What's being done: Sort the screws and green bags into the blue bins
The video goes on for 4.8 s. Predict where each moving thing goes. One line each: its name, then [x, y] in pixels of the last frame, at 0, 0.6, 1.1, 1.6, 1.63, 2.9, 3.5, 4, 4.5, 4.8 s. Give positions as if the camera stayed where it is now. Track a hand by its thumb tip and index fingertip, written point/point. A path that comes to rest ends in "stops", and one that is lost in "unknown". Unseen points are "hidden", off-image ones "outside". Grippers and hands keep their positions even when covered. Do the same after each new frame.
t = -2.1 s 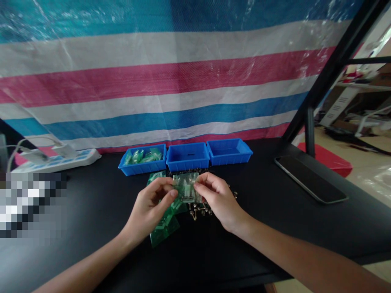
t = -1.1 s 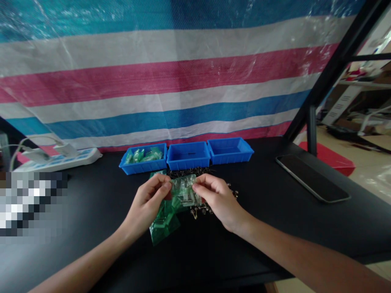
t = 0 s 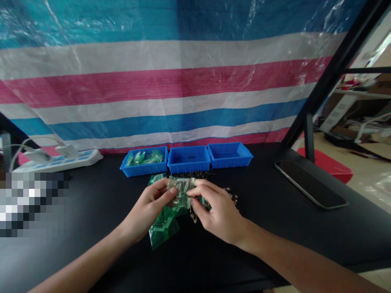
small green plastic bag of parts: [181, 191] [186, 192] [182, 185] [189, 189] [189, 189] [150, 151] hidden hidden hidden hidden
left hand: [180, 188]/[181, 189] [172, 199]/[181, 200] [173, 184]/[178, 191] [171, 197]/[183, 198] [171, 198]/[184, 198] [151, 142]/[149, 135] [165, 157]/[165, 157] [179, 189]/[182, 180] [188, 200]/[192, 199] [191, 202]/[196, 200]
right hand: [194, 198]/[185, 199] [191, 189]/[191, 195] [197, 197]/[184, 198] [192, 187]/[191, 194] [192, 187]/[191, 194] [194, 188]/[192, 182] [206, 170]/[204, 172] [207, 186]/[202, 181] [205, 187]/[203, 191] [205, 186]/[204, 192]

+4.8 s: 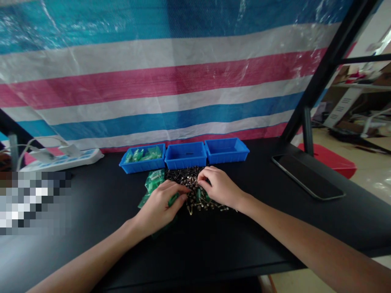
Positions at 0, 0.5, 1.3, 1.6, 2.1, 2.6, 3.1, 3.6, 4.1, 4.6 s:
left hand: [186, 195]/[191, 193] [183, 194]/[188, 195] [185, 198]/[186, 200] [181, 195]/[182, 198] [180, 197]/[181, 199] [181, 195]/[183, 200] [182, 198]/[184, 194] stops
right hand: [201, 179]/[200, 185] [202, 179]/[201, 184] [189, 190]/[188, 194] [190, 194]/[188, 195] [190, 194]/[189, 197] stops

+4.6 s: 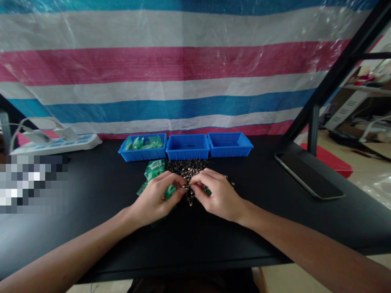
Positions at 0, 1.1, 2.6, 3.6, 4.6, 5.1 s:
left hand: [184, 188]/[185, 187] [183, 187]/[185, 190] [183, 188]/[183, 187] [183, 190]/[182, 194] [182, 190]/[182, 197] [183, 193]/[185, 190]
right hand: [194, 186]/[192, 190] [194, 187]/[192, 190] [194, 187]/[194, 189] [191, 193]/[192, 194] stops

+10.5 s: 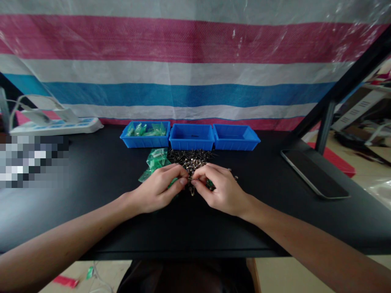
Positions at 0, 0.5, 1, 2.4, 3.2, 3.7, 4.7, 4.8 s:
left hand: [186, 179]/[186, 184] [186, 181]/[188, 177] [185, 179]/[187, 180] [184, 182]/[187, 183] [186, 185]/[187, 181] [185, 187]/[186, 185] stops

